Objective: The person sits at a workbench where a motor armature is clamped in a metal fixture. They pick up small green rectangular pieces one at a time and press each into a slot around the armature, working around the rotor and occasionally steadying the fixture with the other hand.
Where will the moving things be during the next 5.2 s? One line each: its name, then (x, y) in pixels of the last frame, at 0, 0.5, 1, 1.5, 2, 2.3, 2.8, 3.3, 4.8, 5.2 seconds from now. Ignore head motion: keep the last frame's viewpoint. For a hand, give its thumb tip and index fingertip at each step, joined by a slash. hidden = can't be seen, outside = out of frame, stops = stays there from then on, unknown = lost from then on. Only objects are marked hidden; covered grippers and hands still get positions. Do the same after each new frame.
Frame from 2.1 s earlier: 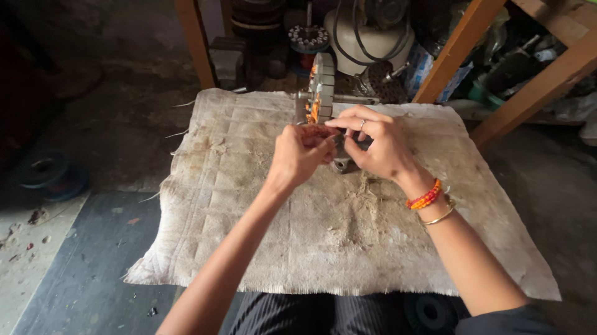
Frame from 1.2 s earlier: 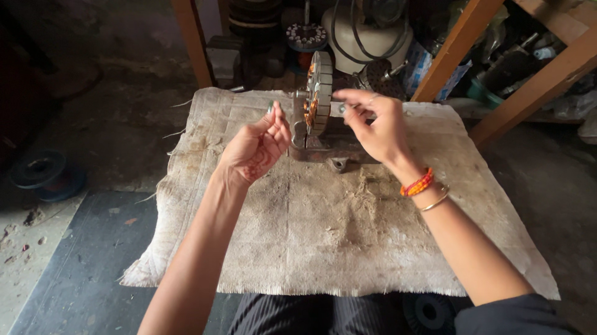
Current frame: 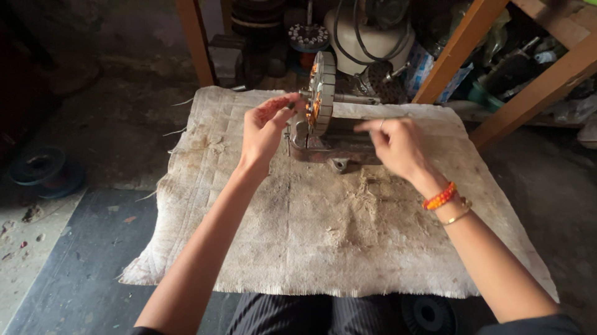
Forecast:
thin copper wire: (338, 123) (337, 140) (325, 116) (305, 104) (302, 103) (309, 113) (337, 83) (328, 144) (291, 116) (290, 114)
left hand: (287, 109)/(296, 93) (325, 149)/(341, 137) (310, 116)/(319, 111) (282, 101)/(296, 95) (279, 100)/(290, 90) (304, 93)/(303, 84) (306, 88)/(305, 83) (292, 114)/(284, 79) (283, 103)/(291, 91) (279, 102)/(285, 88)
right hand: (373, 131)/(356, 129) (368, 166)/(351, 162) (346, 122)/(336, 113) (343, 107)/(338, 100) (349, 110)/(342, 104) (327, 124)/(314, 130) (364, 91)/(352, 82) (364, 150)/(352, 147) (345, 112)/(339, 104) (347, 110)/(339, 100)

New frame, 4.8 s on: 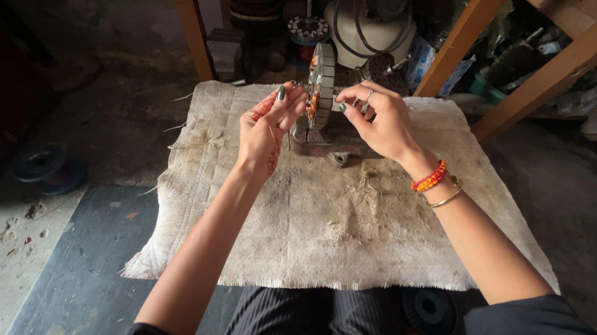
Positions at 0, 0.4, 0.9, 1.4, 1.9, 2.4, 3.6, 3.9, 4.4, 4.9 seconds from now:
thin copper wire: (291, 110) (290, 108) (307, 100) (337, 80) (351, 106) (338, 152) (306, 110) (334, 84) (342, 82) (345, 133)
left hand: (283, 96)/(291, 85) (278, 96)/(285, 82) (300, 91)/(294, 70) (301, 84)/(301, 77) (289, 102)/(289, 78) (333, 156)/(341, 148) (297, 90)/(300, 81) (303, 81)/(301, 78) (305, 77)/(303, 79) (284, 105)/(285, 81)
right hand: (345, 106)/(339, 98) (347, 103)/(339, 93) (323, 132)/(305, 120) (368, 88)/(352, 80) (386, 115)/(373, 112) (352, 181)/(338, 179) (333, 128)/(313, 131) (362, 83)/(350, 88) (376, 82)/(364, 82) (380, 141)/(371, 144)

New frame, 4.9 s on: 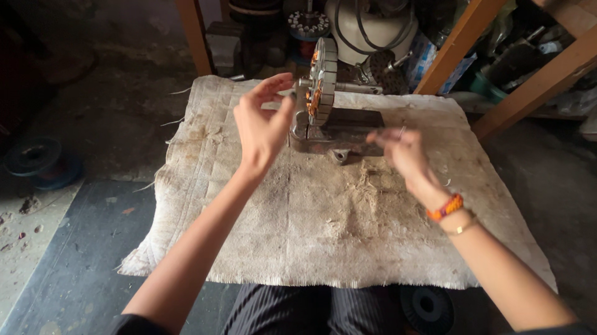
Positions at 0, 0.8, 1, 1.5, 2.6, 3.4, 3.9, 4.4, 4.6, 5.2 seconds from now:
thin copper wire: (345, 130) (336, 121) (323, 116) (298, 98) (339, 103) (338, 116) (311, 99) (297, 98) (310, 100) (339, 107)
left hand: (284, 101)/(285, 77) (332, 145)/(343, 138) (310, 126)/(324, 121) (280, 90)/(287, 77) (300, 88)/(299, 86) (335, 147)/(345, 138) (297, 90)/(308, 91) (282, 88)/(292, 80) (298, 82)/(304, 74) (302, 90)/(301, 77)
right hand: (380, 139)/(371, 142) (350, 126)/(331, 114) (343, 118)/(337, 112) (335, 97)/(331, 95) (372, 110)/(354, 108) (363, 120)/(349, 113) (349, 101)/(341, 94) (340, 99)/(338, 101) (335, 112)/(322, 116) (371, 114)/(356, 115)

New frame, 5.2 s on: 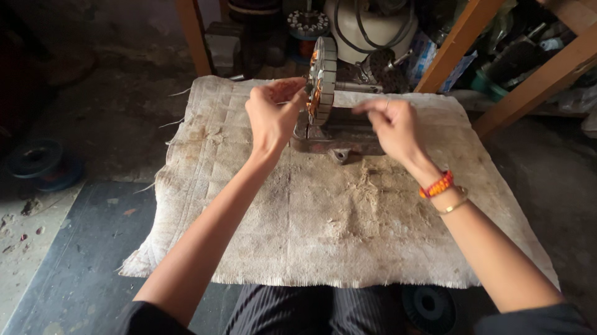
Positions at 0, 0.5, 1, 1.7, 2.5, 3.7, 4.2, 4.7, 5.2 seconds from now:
thin copper wire: (340, 106) (337, 120) (322, 103) (301, 97) (341, 74) (328, 124) (304, 101) (302, 95) (304, 75)
left hand: (302, 89)/(301, 76) (334, 145)/(349, 135) (309, 102)/(312, 90) (263, 94)/(283, 83) (300, 98)/(283, 57) (311, 130)/(329, 123) (291, 93)/(300, 93) (279, 83)/(289, 82) (285, 80)/(291, 80)
right hand: (372, 113)/(357, 114) (367, 155)/(350, 152) (353, 109)/(339, 99) (347, 96)/(338, 83) (366, 74)/(354, 75) (348, 129)/(336, 123) (350, 104)/(340, 89) (342, 93)/(328, 97) (355, 69)/(342, 67)

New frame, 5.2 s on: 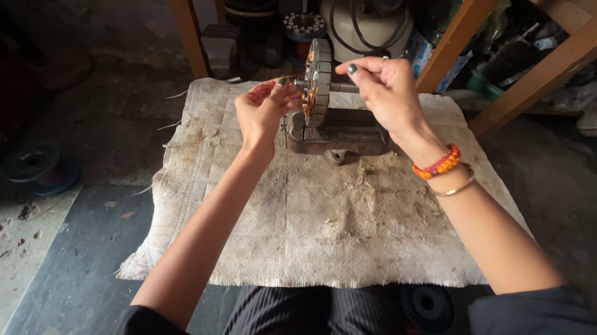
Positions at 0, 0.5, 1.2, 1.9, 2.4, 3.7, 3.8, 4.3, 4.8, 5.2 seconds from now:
thin copper wire: (300, 76) (338, 88) (333, 118) (298, 101) (296, 100) (334, 78) (334, 88) (334, 140) (329, 123) (306, 102)
left hand: (281, 82)/(287, 81) (285, 93)/(289, 85) (328, 149)/(343, 139) (280, 91)/(291, 87) (284, 88)/(286, 73) (299, 80)/(299, 77) (299, 86)/(302, 78) (321, 139)/(343, 121) (327, 141)/(336, 135) (289, 97)/(296, 88)
right hand: (350, 70)/(337, 68) (372, 96)/(355, 90) (367, 171)/(342, 165) (348, 106)/(334, 96) (326, 119)/(310, 117) (367, 82)/(349, 78) (367, 97)/(350, 91) (365, 154)/(348, 152) (352, 124)/(329, 117) (341, 108)/(332, 98)

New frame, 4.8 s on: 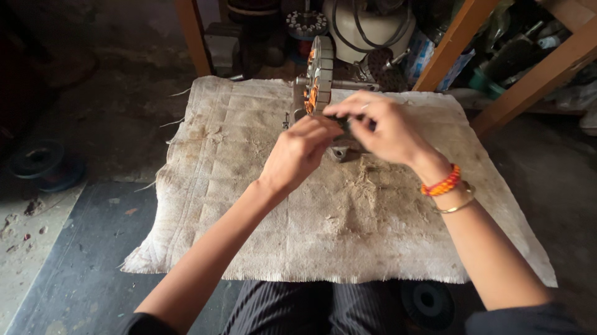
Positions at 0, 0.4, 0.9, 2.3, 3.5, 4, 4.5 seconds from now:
thin copper wire: (331, 121) (308, 100) (290, 104) (318, 114) (296, 104) (291, 115) (296, 112)
left hand: (329, 139)/(338, 133) (291, 94)/(298, 86) (284, 88)/(289, 87) (309, 118)/(321, 96) (291, 89)/(301, 86) (294, 90)/(298, 83) (300, 87)/(301, 80)
right hand: (354, 122)/(331, 114) (343, 106)/(334, 96) (347, 100)/(339, 83) (371, 146)/(352, 145) (345, 97)/(338, 88) (329, 118)/(324, 114) (310, 138)/(293, 137)

